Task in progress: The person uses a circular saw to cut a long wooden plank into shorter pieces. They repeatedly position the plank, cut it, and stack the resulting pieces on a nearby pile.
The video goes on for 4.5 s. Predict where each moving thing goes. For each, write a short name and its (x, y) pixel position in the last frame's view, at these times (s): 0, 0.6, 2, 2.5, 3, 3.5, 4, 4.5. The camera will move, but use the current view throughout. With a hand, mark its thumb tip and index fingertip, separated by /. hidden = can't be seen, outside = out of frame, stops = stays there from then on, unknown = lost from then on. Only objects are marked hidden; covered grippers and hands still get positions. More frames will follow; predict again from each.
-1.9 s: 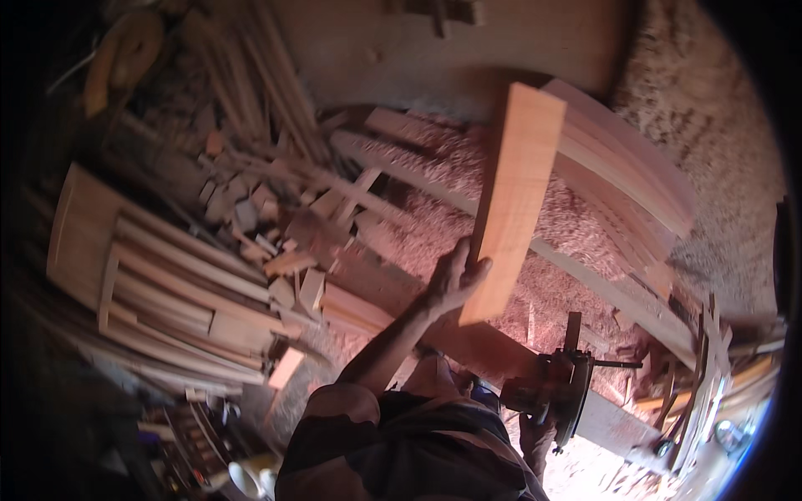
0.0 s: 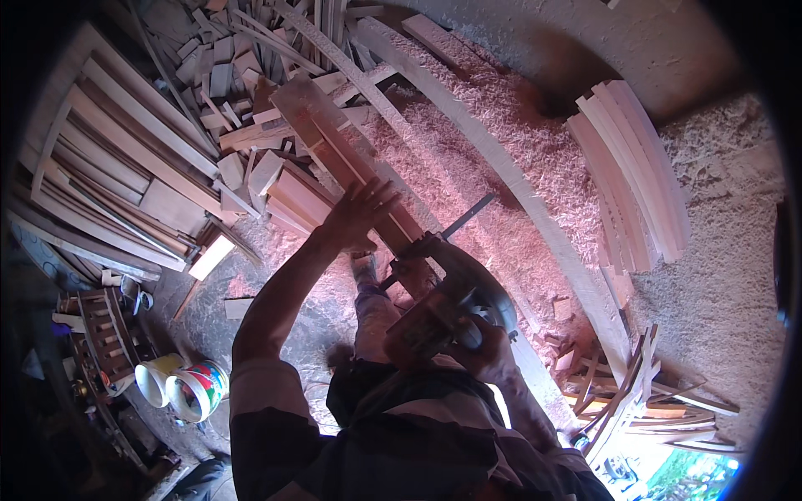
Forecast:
circular saw: (449, 301) (441, 285) (405, 233) (392, 214) (379, 201) (367, 186) (350, 165) (340, 156)
short orange-brown wooden plank: (366, 190) (372, 187) (357, 168) (353, 164) (347, 160) (341, 154) (330, 144) hidden
left hand: (367, 233)/(393, 193) (382, 229)/(402, 193) (353, 188)/(371, 164) (344, 176)/(360, 152) (338, 169)/(354, 145) (326, 165)/(346, 137) (318, 148)/(334, 120) (281, 201)/(299, 202)
right hand: (452, 349)/(459, 314) (436, 329)/(442, 290) (405, 280)/(410, 244) (391, 261)/(396, 226) (378, 249)/(387, 214) (363, 231)/(370, 203) (341, 206)/(354, 176) (324, 183)/(334, 160)

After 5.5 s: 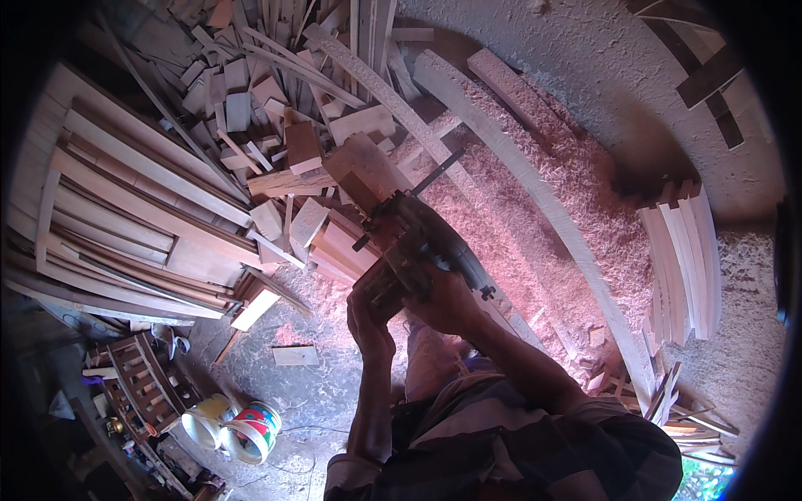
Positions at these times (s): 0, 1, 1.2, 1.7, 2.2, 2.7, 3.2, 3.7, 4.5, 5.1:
circular saw: (414, 250) (373, 208) (355, 181) (560, 299) (591, 403) (591, 412) (590, 418) (587, 415) (585, 404) (536, 405)
short orange-brown wooden plank: hidden hidden hidden (444, 277) (462, 298) (472, 302) (474, 308) (466, 294) (453, 269) (463, 289)
left hand: (352, 296)/(368, 282) (306, 254)/(322, 238) (287, 238)/(300, 213) (437, 277)/(431, 266) (470, 290)/(446, 274) (495, 308)/(461, 277) (473, 312)/(454, 295) (468, 289)/(431, 283) (461, 262)/(424, 248) (452, 318)/(482, 291)
right hand: (406, 301)/(412, 262) (352, 248)/(355, 219) (348, 230)/(351, 194) (550, 341)/(562, 307) (585, 426)/(594, 403) (586, 438)/(596, 413) (589, 440)/(599, 418) (587, 440)/(598, 413) (578, 431)/(588, 409) (532, 439)/(536, 414)

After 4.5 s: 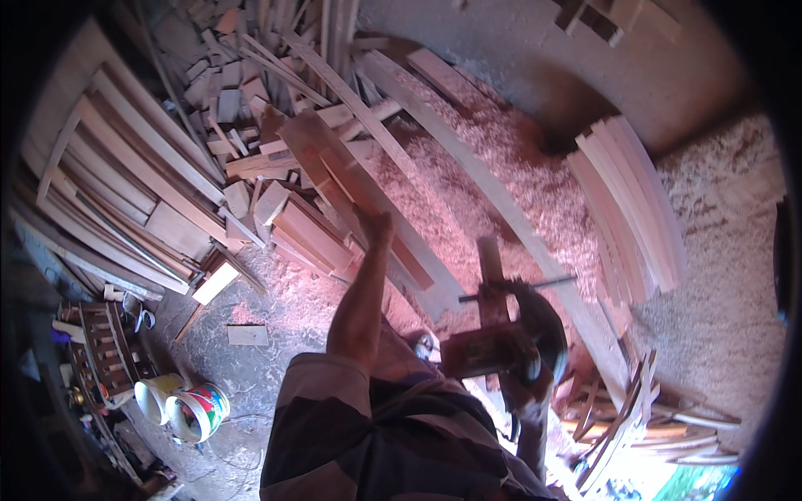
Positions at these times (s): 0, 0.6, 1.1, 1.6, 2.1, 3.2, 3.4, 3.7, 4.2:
circular saw: (510, 338) (444, 333) (446, 329) (442, 323) (428, 309) (398, 263) (393, 257) (385, 248) (368, 227)
short orange-brown wooden plank: (376, 219) (372, 219) (370, 217) (371, 215) (367, 212) (357, 211) (355, 210) (351, 207) (343, 197)
left hand: (383, 210)/(351, 200) (364, 252)/(389, 219) (388, 244)/(397, 233) (383, 244)/(398, 229) (374, 244)/(392, 227) (348, 221)/(368, 198) (350, 218)/(369, 197) (340, 207)/(358, 186) (326, 197)/(346, 173)
right hand: (506, 376)/(515, 346) (443, 378)/(446, 347) (441, 372)/(446, 337) (442, 371)/(442, 339) (432, 357)/(434, 320) (394, 312)/(399, 277) (389, 306)/(392, 270) (381, 295)/(384, 259) (365, 271)/(370, 241)

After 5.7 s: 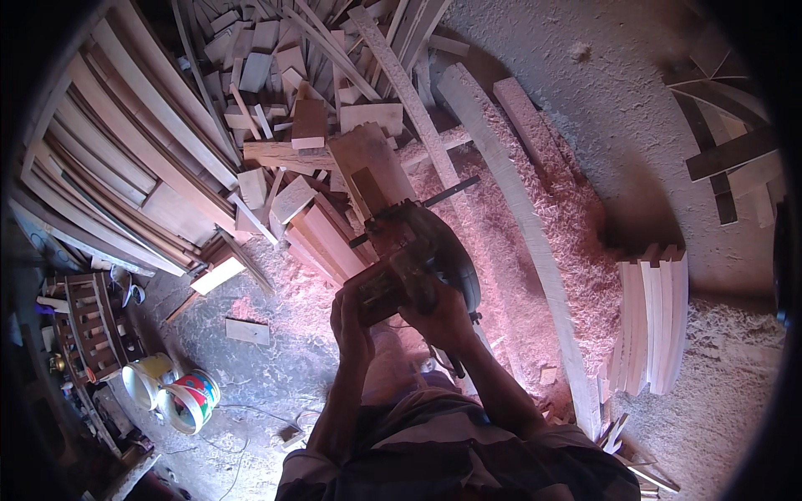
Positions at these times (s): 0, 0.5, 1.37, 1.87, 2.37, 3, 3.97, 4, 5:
circular saw: (411, 261) (404, 237) (375, 193) (434, 192) (547, 392) (529, 453) (526, 453) (528, 453) (522, 449)
short orange-brown wooden plank: hidden hidden hidden hidden (415, 268) (415, 268) (413, 284) (406, 283) hidden
left hand: (344, 295)/(357, 285) (330, 273)/(346, 262) (295, 220)/(311, 208) (324, 234)/(331, 195) (502, 399)/(509, 367) (513, 441)/(516, 432) (439, 288)/(424, 274) (434, 292)/(421, 277) (449, 251)/(439, 237)
right hand: (402, 311)/(412, 280) (389, 285)/(401, 252) (349, 222)/(357, 194) (413, 262)/(426, 212) (528, 422)/(540, 410) (511, 455)/(524, 450) (504, 450)/(519, 447) stops

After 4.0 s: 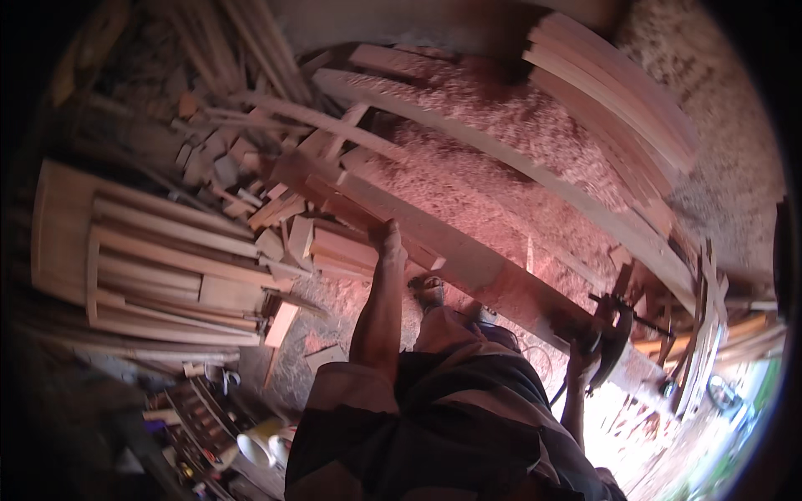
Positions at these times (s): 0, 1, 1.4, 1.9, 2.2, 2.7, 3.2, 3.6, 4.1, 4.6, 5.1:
circular saw: (604, 336) (595, 334) (599, 331) (602, 333) (598, 333) (600, 330) (603, 331) (605, 329) (603, 331) (585, 319) (483, 293)
short orange-brown wooden plank: (373, 228) hidden hidden hidden hidden (334, 288) stops
short pinkish wooden plank: (632, 78) (632, 78) (632, 78) (613, 85) (578, 104) (427, 231) (420, 224) (399, 229) (383, 211) (387, 219) (378, 224)
left hand: (392, 220)/(383, 217) (380, 182)/(374, 180) (623, 105)/(614, 119) (624, 102)/(611, 103) (567, 126)/(562, 126) (433, 254)/(430, 259) (451, 245)/(410, 238) (426, 239)/(395, 235) (403, 212)/(370, 215) (400, 210)/(363, 207) (401, 258)/(398, 210)
right hand: (573, 343)/(594, 332) (568, 339)/(588, 333) (560, 335)/(578, 329) (565, 332)/(581, 324) (562, 336)/(581, 327) (569, 338)/(591, 326) (570, 338)/(591, 326) (571, 335)/(593, 323) (573, 339)/(592, 328) (579, 344)/(591, 315) (494, 337)/(492, 303)

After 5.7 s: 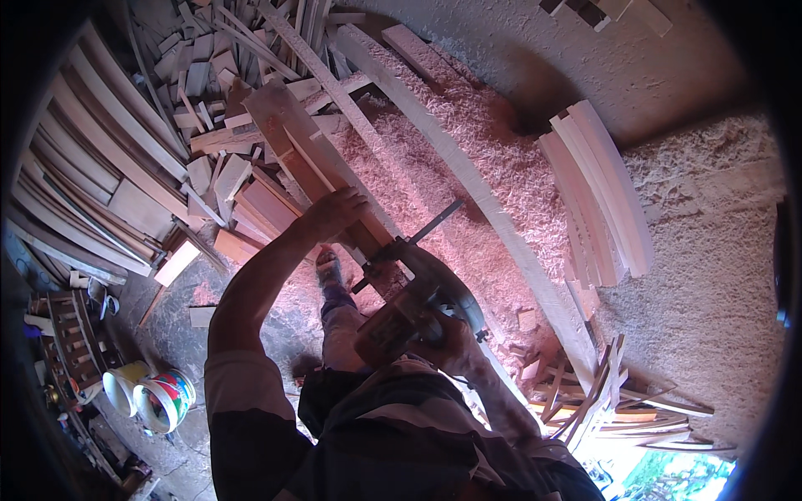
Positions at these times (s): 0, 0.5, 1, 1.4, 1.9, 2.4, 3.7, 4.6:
circular saw: (420, 303) (414, 299) (401, 282) (383, 264) (370, 244) (358, 228) (326, 195) (311, 171)
short pinkish wooden plank: (338, 192) (340, 193) (332, 185) (328, 186) (323, 181) (318, 176) (303, 162) hidden
left hand: (348, 235)/(369, 203) (344, 239)/(367, 204) (335, 222)/(360, 199) (323, 212)/(348, 184) (315, 200)/(338, 169) (311, 172)/(325, 157) (288, 165)/(309, 137) (257, 211)/(273, 208)
right hand: (414, 347)/(416, 310) (411, 345)/(413, 310) (400, 331)/(402, 294) (385, 312)/(387, 278) (370, 296)/(373, 263) (359, 282)/(361, 246) (320, 238)/(331, 211) (300, 204)/(310, 184)

